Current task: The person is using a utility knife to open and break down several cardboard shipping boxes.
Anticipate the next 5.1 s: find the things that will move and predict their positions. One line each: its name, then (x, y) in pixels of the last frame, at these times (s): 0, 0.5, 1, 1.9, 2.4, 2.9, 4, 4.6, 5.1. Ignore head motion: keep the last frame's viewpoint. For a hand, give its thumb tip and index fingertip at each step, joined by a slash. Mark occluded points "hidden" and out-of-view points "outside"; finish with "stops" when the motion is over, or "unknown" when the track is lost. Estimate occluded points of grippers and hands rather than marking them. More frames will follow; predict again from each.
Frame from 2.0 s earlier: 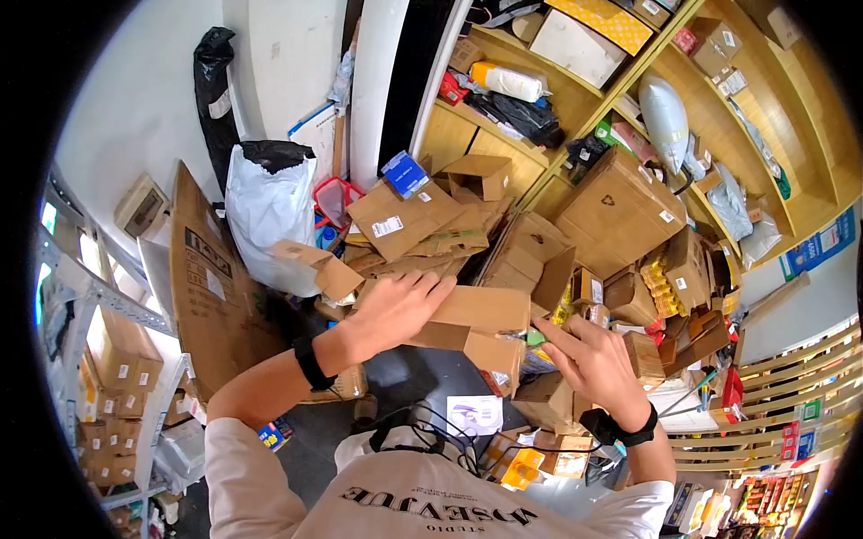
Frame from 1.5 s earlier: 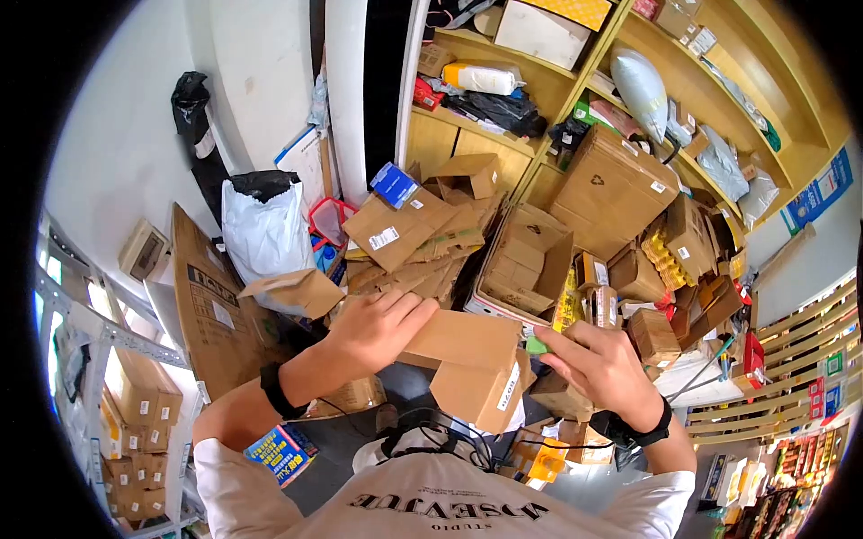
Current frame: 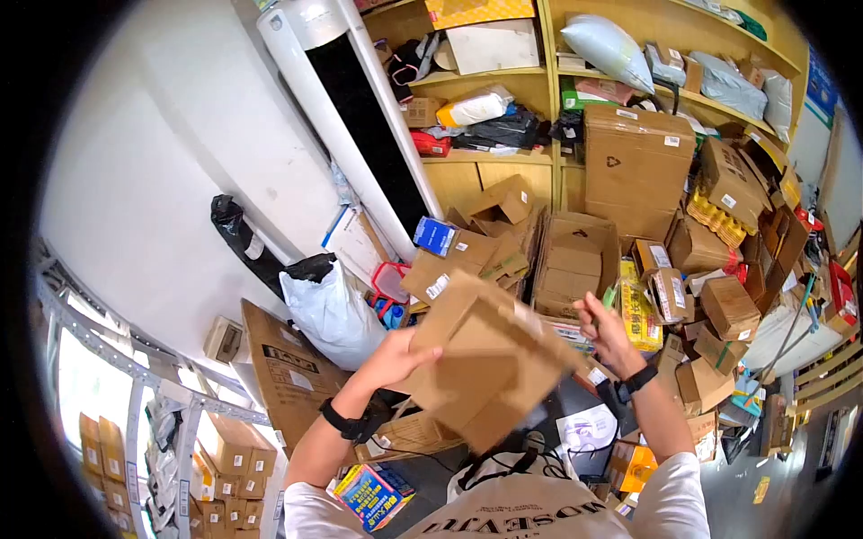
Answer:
small brown cardboard box with white label: (485, 357) (481, 283) (505, 238) (520, 340) (559, 342) (573, 337) (509, 370) (529, 361) (509, 341)
green utility knife: (610, 295) (548, 346) (588, 312) (616, 326) hidden hidden (547, 322) (601, 310) (596, 320)
left hand: (438, 354)/(440, 340) (430, 288)/(429, 281) (473, 350)/(472, 321) (468, 264)/(474, 257) (524, 317)/(524, 271) (510, 329)/(505, 288) (460, 304)/(463, 294) (464, 354)/(470, 347) (470, 365)/(463, 349)
right hand: (590, 292)/(575, 305) (523, 348)/(517, 344) (556, 312)/(559, 321) (590, 311)/(587, 288) (627, 301)/(631, 278) (611, 300)/(616, 275) (532, 340)/(527, 288) (563, 322)/(575, 325) (581, 314)/(584, 311)

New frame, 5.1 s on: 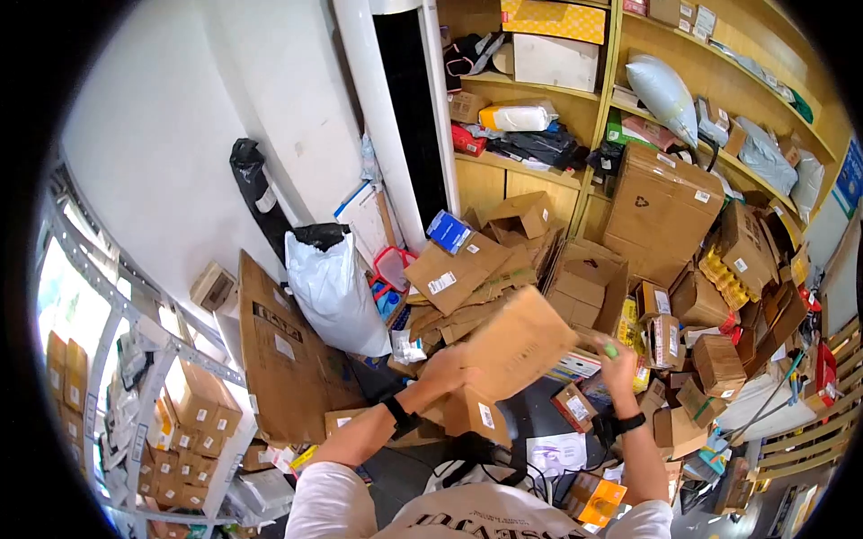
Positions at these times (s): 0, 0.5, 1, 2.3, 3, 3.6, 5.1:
small brown cardboard box with white label: (506, 353) (463, 256) (476, 248) stops
green utility knife: (608, 350) (618, 419) (589, 334) (574, 355) (571, 424) (616, 466) (632, 439)
left hand: (476, 369)/(470, 353) (472, 264)/(479, 267) (569, 293)/(579, 299) (535, 297)/(536, 297) (550, 401)/(550, 400) (599, 470)/(600, 456) (619, 432)/(620, 430)
right hand: (596, 342)/(598, 340) (602, 410)/(599, 417) (582, 337)/(594, 329) (570, 358)/(582, 354) (554, 407)/(552, 410) (607, 463)/(601, 470) (625, 434)/(620, 438)

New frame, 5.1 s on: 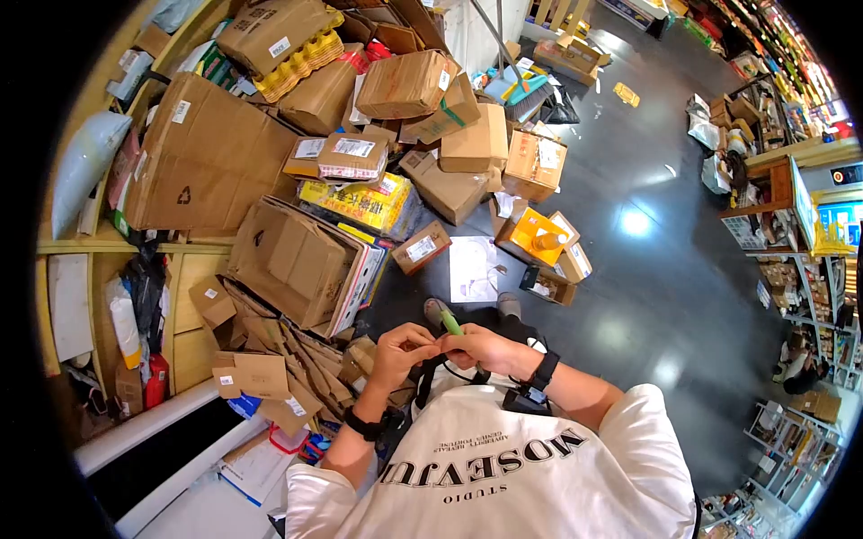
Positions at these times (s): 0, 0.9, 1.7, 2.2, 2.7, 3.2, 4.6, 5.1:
green utility knife: (450, 322) (433, 302) (699, 367) (696, 365) (590, 254) (482, 114) (414, 78) (360, 136)
worn cardboard box with red-printed tape: (405, 85) (405, 85) (405, 85) (405, 85) (405, 85) (405, 85) (387, 110) (327, 110)
left hand: (436, 340)/(433, 336) (406, 311)/(409, 304) (578, 297)/(568, 296) (557, 302)/(557, 307) (418, 327)/(414, 321) (375, 369)/(379, 371) (377, 317)/(380, 315) (350, 283)/(341, 285)
right hand: (441, 335)/(444, 345) (418, 315)/(413, 325) (685, 357)/(679, 356) (687, 362)/(682, 363) (577, 257)/(573, 260) (466, 127)/(465, 136) (403, 83)/(416, 93) (367, 127)/(352, 121)

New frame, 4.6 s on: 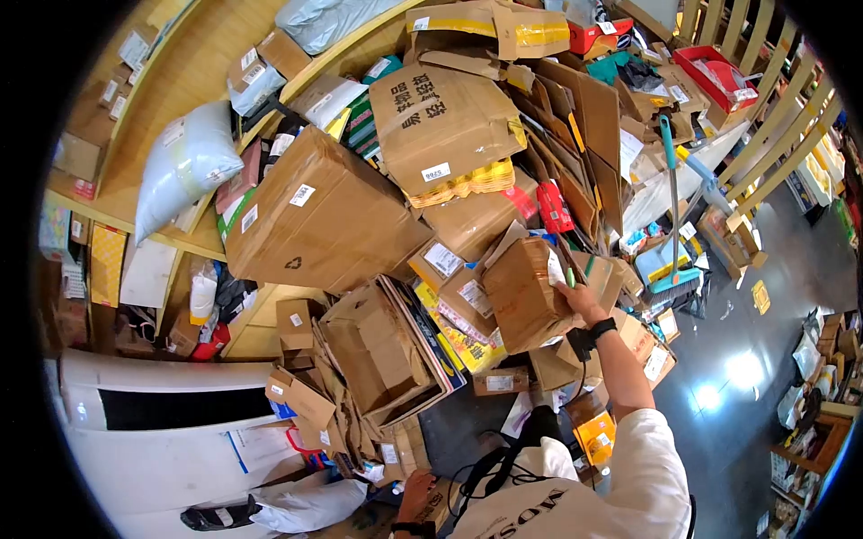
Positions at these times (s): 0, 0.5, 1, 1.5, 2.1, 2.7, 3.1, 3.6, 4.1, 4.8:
green utility knife: (570, 276) (476, 393) outside outside outside outside outside outside (402, 537) (407, 533)
worn cardboard box with red-printed tape: (529, 292) (456, 334) outside outside outside outside outside (364, 530) (378, 528) (400, 524)
left hand: (423, 471)/(427, 467) (413, 471)/(407, 460) outside/(328, 533) outside outside outside outside outside unknown
right hand: (556, 281)/(564, 291) (487, 386)/(476, 375) outside outside outside outside outside outside/(390, 528) unknown

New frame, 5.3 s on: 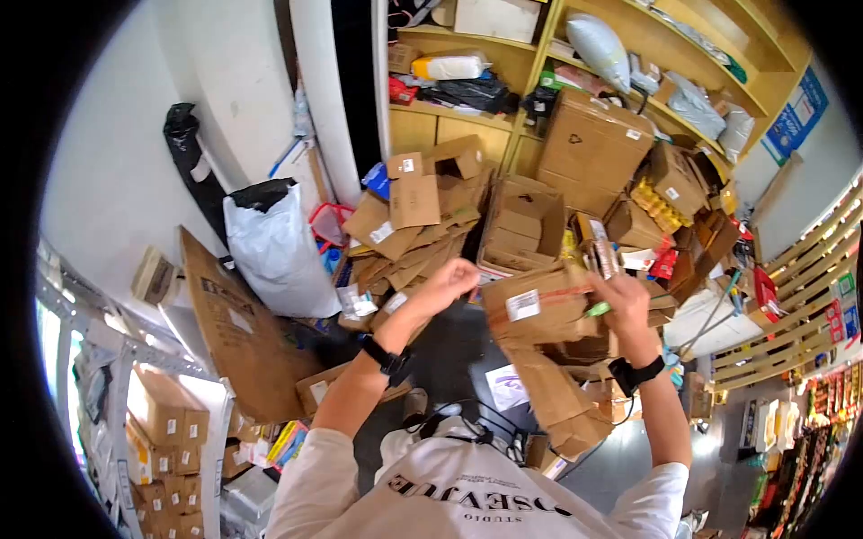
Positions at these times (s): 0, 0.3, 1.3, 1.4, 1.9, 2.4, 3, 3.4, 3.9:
green utility knife: (597, 309) (568, 308) (558, 310) (558, 301) (551, 297) (509, 377) (518, 402) (513, 407) (539, 391)
worn cardboard box with red-printed tape: (546, 337) (536, 335) (481, 308) (485, 317) (539, 281) (499, 352) (515, 353) (523, 352) (554, 340)
left hand: (483, 277)/(481, 266) (502, 360)/(490, 282) (466, 318)/(484, 301) (469, 336)/(486, 318) (462, 345)/(472, 329) (491, 373)/(497, 354) (479, 379)/(474, 350) (488, 369)/(477, 349) (518, 343)/(501, 331)
right hand: (602, 294)/(593, 272) (575, 299)/(562, 272) (542, 296)/(528, 296) (541, 292)/(530, 293) (537, 301)/(539, 309) (509, 380)/(505, 366) (521, 406)/(527, 398) (513, 412)/(512, 404) (537, 397)/(538, 388)

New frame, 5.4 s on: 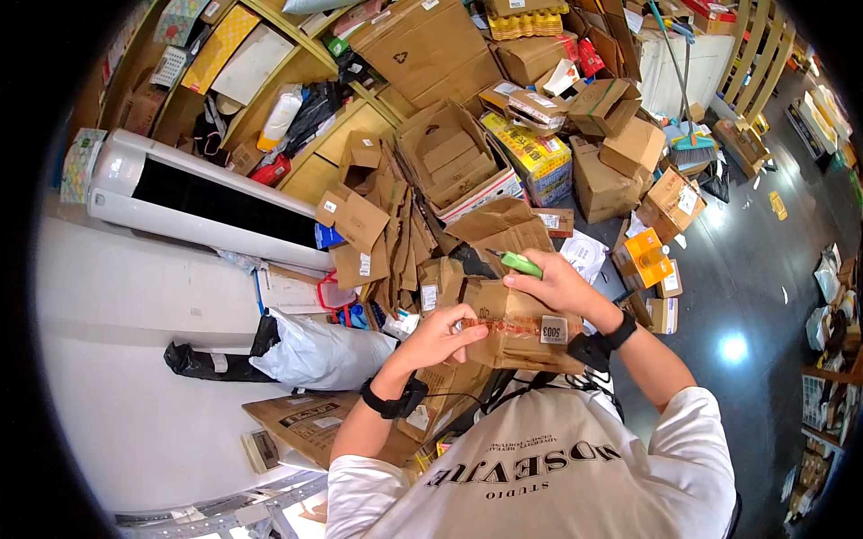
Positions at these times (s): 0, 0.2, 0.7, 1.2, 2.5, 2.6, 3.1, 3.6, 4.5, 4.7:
green utility knife: (520, 264) (519, 289) (509, 320) (510, 322) (506, 170) (507, 167) (564, 165) (628, 177) (604, 141) (602, 134)
worn cardboard box with red-printed tape: (510, 303) (497, 292) (478, 268) (485, 269) (494, 249) (485, 246) (464, 169) (529, 294) (532, 306) (527, 303)
left hand: (484, 332)/(478, 326) (479, 328)/(469, 325) (471, 329)/(456, 323) (474, 326)/(460, 321) (458, 366)/(456, 352) (458, 365)/(457, 352) (460, 353)/(456, 338) (453, 347)/(460, 270) (427, 380)/(443, 257) (410, 344)/(439, 263)
right hand: (510, 280)/(521, 281) (530, 294)/(536, 289) (522, 317)/(527, 322) (517, 315)/(531, 327) (480, 178)/(480, 191) (478, 174)/(473, 179) (523, 169)/(515, 167) (602, 207)/(580, 211) (574, 154)/(566, 161) (566, 145)/(562, 156)

